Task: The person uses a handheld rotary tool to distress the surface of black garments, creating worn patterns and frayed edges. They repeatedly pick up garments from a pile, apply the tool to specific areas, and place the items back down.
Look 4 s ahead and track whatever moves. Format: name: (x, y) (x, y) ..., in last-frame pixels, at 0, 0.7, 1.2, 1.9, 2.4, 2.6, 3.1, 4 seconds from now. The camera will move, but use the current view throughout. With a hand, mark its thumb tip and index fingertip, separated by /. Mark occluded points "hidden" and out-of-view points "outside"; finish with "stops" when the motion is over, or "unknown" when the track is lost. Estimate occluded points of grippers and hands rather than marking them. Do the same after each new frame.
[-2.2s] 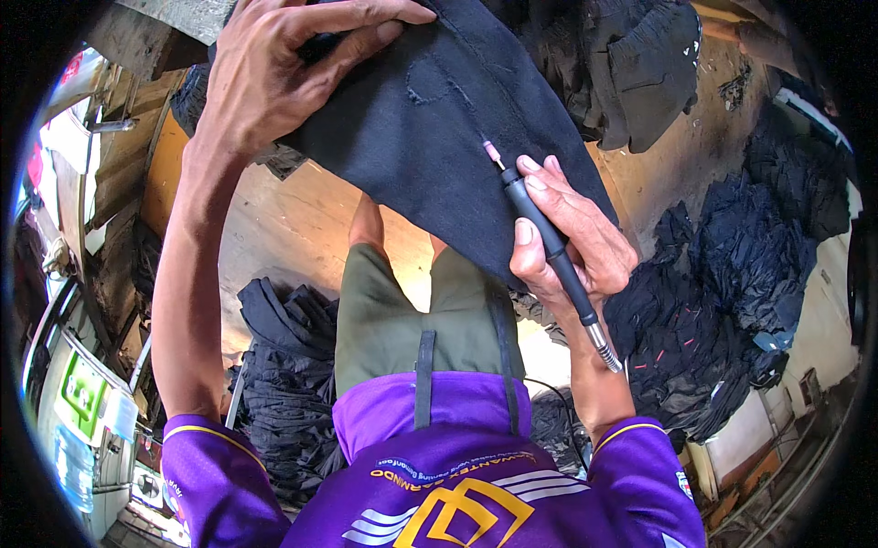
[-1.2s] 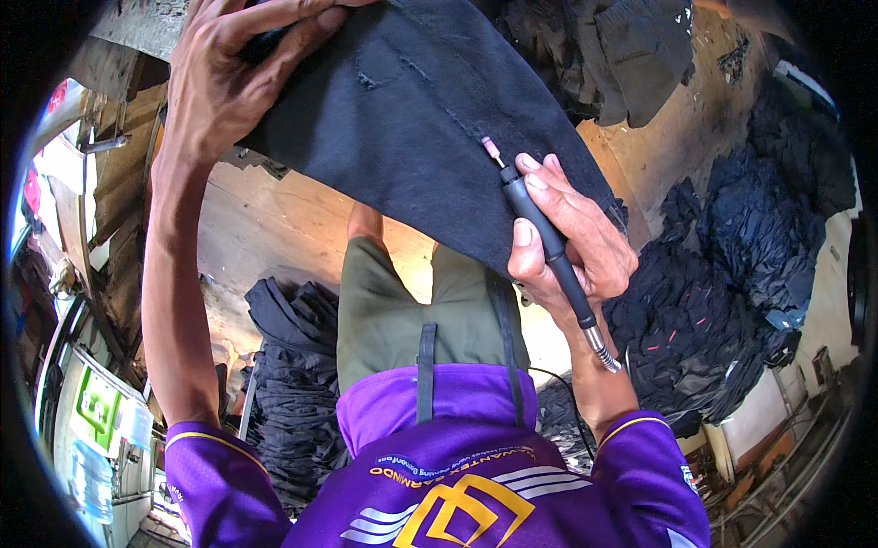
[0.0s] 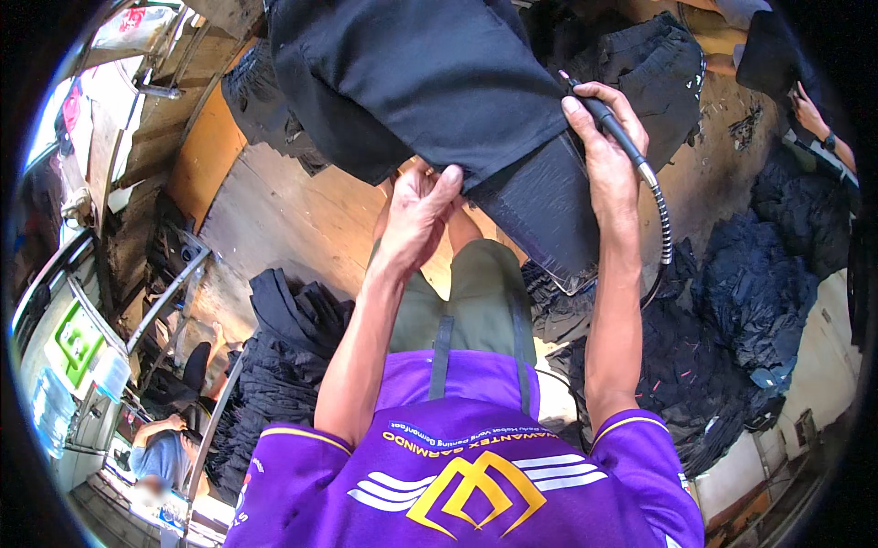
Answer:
handheld rotary tool with pink tip: (612, 126) (532, 251) (533, 250) (553, 239) (542, 243) (577, 231) (537, 250) (555, 236)
black denim shorts: (405, 79) (424, 117) (429, 123) (433, 122) (434, 120) (431, 113) (445, 119) (447, 116)
left hand: (458, 173)/(455, 147) (458, 191)/(441, 163) (458, 190)/(437, 161) (458, 191)/(432, 158) (454, 194)/(432, 162) (459, 175)/(436, 144) (451, 181)/(443, 149) (444, 182)/(440, 153)
right hand: (567, 103)/(577, 91) (517, 233)/(518, 209) (516, 230)/(516, 206) (536, 215)/(541, 190) (525, 225)/(529, 200) (562, 208)/(573, 182) (520, 236)/(520, 209) (541, 221)/(547, 196)

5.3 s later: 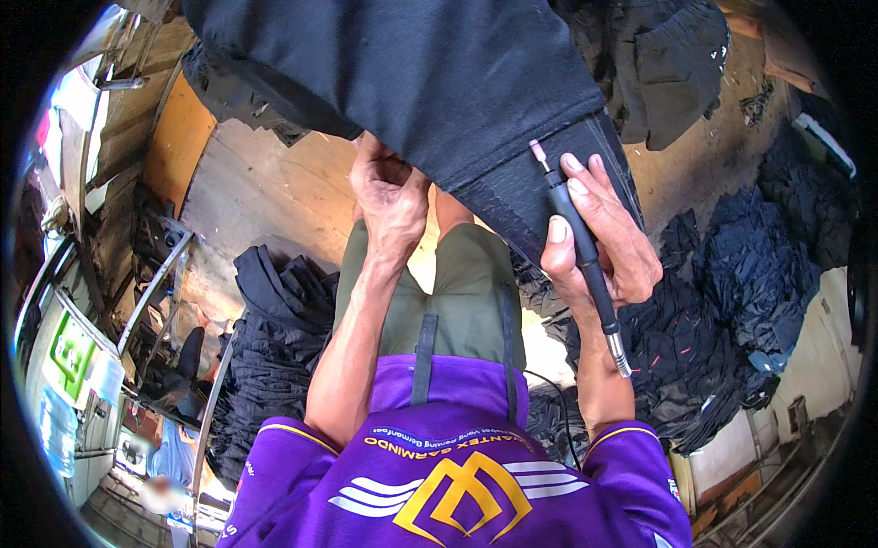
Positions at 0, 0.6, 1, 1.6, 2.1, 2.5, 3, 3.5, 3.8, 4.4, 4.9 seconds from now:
handheld rotary tool with pink tip: (579, 238) (543, 255) (691, 242) (597, 143) (614, 163) (676, 227) (762, 259) (585, 202) (558, 180) (539, 124) (426, 84)
black denim shorts: (418, 77) (420, 79) (370, 18) outside (396, 18) (496, 96) (628, 213) (471, 56) (460, 37) outside outside
left hand: (414, 168)/(408, 118) (432, 151)/(414, 115) (334, 157)/(313, 113) outside (212, 1)/outside outside (544, 19)/outside (443, 78)/(389, 37) (412, 29)/(423, 3) (315, 25)/outside (332, 64)/outside
right hand: (560, 215)/(575, 176) (520, 236)/(521, 202) (700, 202)/(686, 164) (580, 82)/(614, 75) (613, 120)/(636, 109) (661, 205)/(674, 191) (754, 243)/(773, 239) (508, 164)/(591, 144) (457, 138)/(574, 111) (499, 59)/(503, 15) (393, 65)/(375, 17)

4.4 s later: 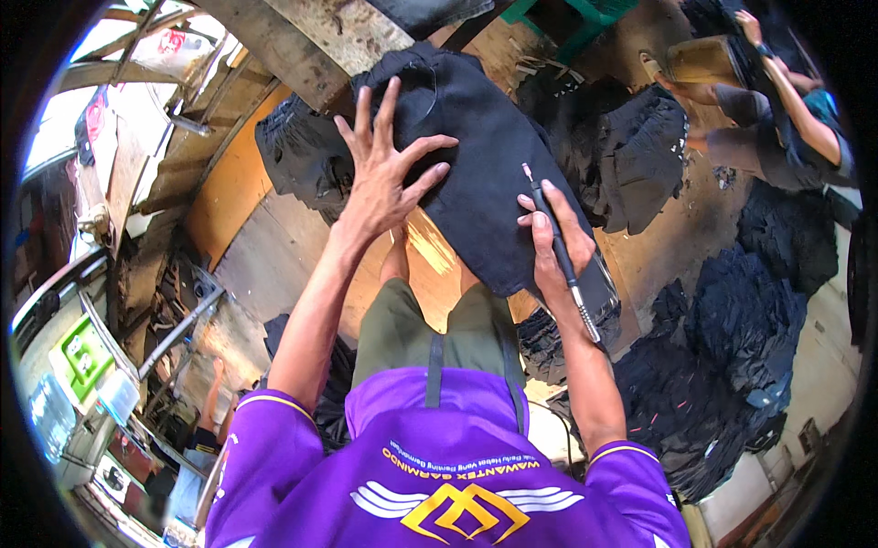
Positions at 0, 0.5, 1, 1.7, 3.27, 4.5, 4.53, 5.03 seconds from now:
handheld rotary tool with pink tip: (556, 240) (509, 220) (495, 215) (509, 217) (524, 260) (591, 279) (592, 274) (589, 290)
black denim shorts: (473, 164) (473, 153) (471, 155) (476, 161) hidden (484, 184) (484, 184) (493, 192)
left hand: (447, 170)/(449, 142) (453, 195)/(446, 128) stops
right hand: (541, 212)/(542, 186) (490, 206)/(487, 181) (477, 199)/(470, 179) (490, 205)/(485, 180) (507, 249)/(505, 224) (582, 263)/(587, 235) (580, 257)/(583, 230) (580, 272)/(586, 254)

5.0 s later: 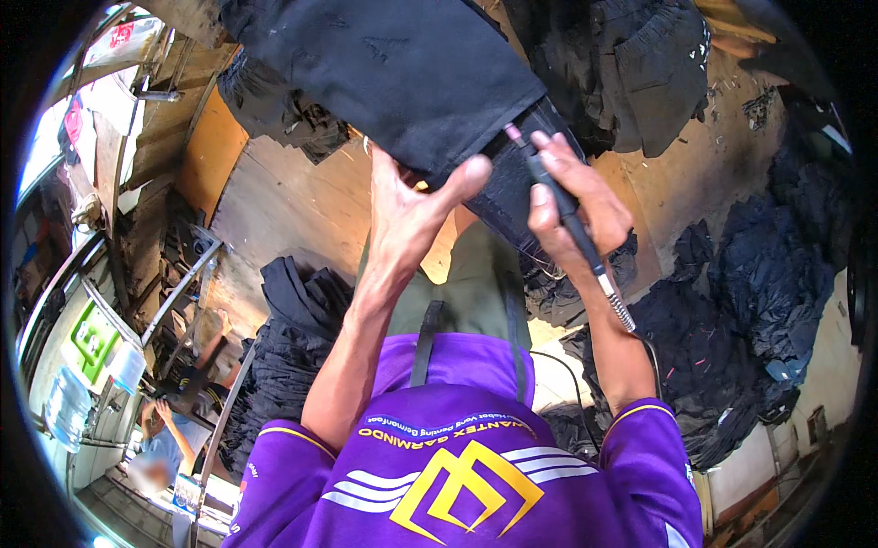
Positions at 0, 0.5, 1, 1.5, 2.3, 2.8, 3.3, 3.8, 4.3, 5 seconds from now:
handheld rotary tool with pink tip: (560, 205) (530, 228) (510, 231) (521, 229) (527, 222) (536, 217) stops
black denim shorts: (398, 75) (413, 96) (418, 108) (423, 111) (424, 118) stops
left hand: (483, 164)/(421, 117) (433, 180)/(411, 158) (440, 175)/(408, 193) (440, 176)/(395, 204) (437, 177)/(400, 202) (436, 178)/(400, 200) (429, 171)/(420, 161) (427, 176)/(422, 161) (431, 171)/(420, 163) (427, 163)/(420, 155)
right hand: (545, 178)/(551, 150) (509, 208)/(506, 182) (489, 213)/(483, 189) (501, 209)/(496, 181) (507, 204)/(504, 173) (517, 198)/(518, 169) (513, 203)/(512, 173) unknown

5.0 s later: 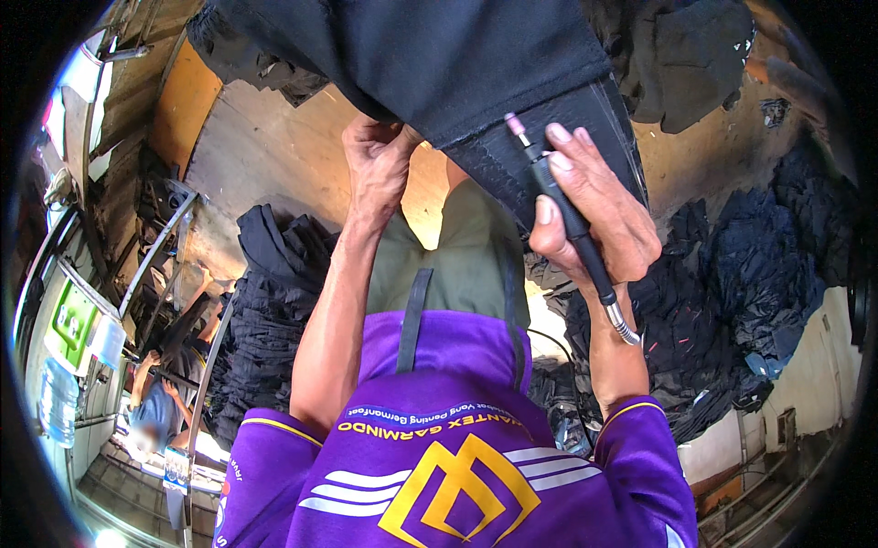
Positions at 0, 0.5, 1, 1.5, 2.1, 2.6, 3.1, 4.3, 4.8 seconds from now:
handheld rotary tool with pink tip: (569, 219) (575, 216) (583, 209) (597, 201) (611, 197) (660, 219) (489, 110) (571, 376) (512, 352)
black denim shorts: (432, 62) (431, 61) (432, 62) (426, 65) (428, 66) (403, 28) outside (562, 232) (352, 116)
left hand: (425, 117)/(416, 106) (425, 118)/(418, 106) (423, 117)/(416, 106) (423, 118)/(418, 104) (424, 116)/(418, 101) (412, 135)/(402, 103) unknown
right hand: (548, 185)/(561, 149) (551, 183)/(560, 148) (559, 184)/(577, 142) (576, 173)/(599, 135) (596, 163)/(613, 128) (654, 206)/(661, 151) (398, 90)/(485, 28) (585, 360)/(597, 363) (508, 328)/(525, 324)

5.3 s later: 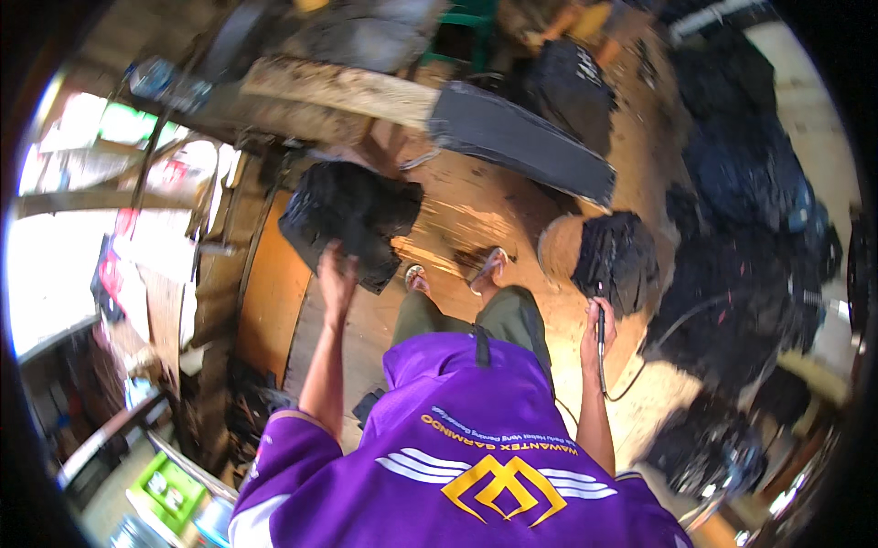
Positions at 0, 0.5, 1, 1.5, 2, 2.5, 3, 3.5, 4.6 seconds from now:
handheld rotary tool with pink tip: (601, 322) (632, 277) (638, 275) (625, 252) (605, 246) (526, 185) (565, 153) (569, 150) (546, 115)
black denim shorts: (617, 260) (619, 256) (613, 259) (591, 226) (585, 205) (514, 163) (498, 156) (498, 166) (471, 152)
left hand: (355, 257)/(339, 242) (735, 235)/(734, 233) (749, 192)/(747, 199) (605, 181)/(609, 174) (582, 151)/(596, 150) (461, 94)/(481, 81) (485, 151)/(445, 119) (502, 116)/(503, 102) (510, 147)/(502, 112)
right hand: (592, 305)/(594, 300) (619, 263)/(638, 264) (630, 267)/(643, 261) (616, 240)/(631, 228) (599, 231)/(612, 220) (518, 169)/(528, 155) (535, 142)/(560, 127) (537, 137)/(568, 123) (513, 108)/(534, 94)

